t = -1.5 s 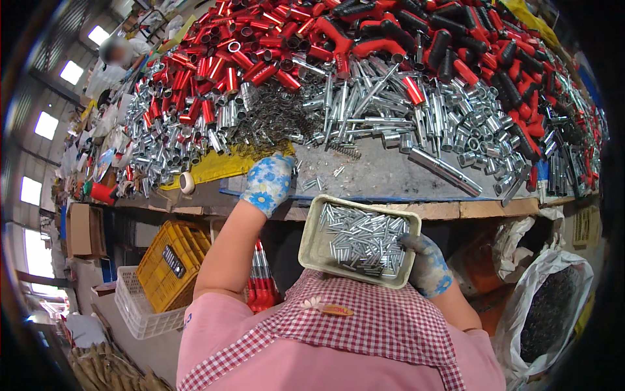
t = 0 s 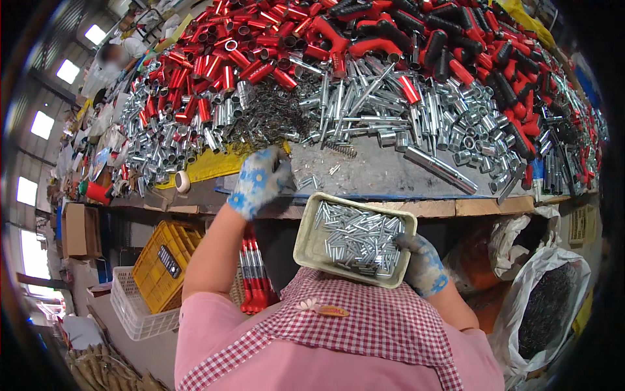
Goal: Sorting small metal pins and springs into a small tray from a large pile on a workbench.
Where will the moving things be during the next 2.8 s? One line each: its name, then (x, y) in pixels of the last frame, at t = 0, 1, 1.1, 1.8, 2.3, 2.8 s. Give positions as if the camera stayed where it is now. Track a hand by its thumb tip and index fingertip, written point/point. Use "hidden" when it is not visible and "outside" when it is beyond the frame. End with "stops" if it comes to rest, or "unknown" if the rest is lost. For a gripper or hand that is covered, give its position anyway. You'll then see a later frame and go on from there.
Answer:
left hand: (288, 170)/(284, 165) (308, 184)/(303, 177) (309, 184)/(303, 177) (294, 159)/(291, 155) (283, 170)/(277, 164) (310, 183)/(314, 176)

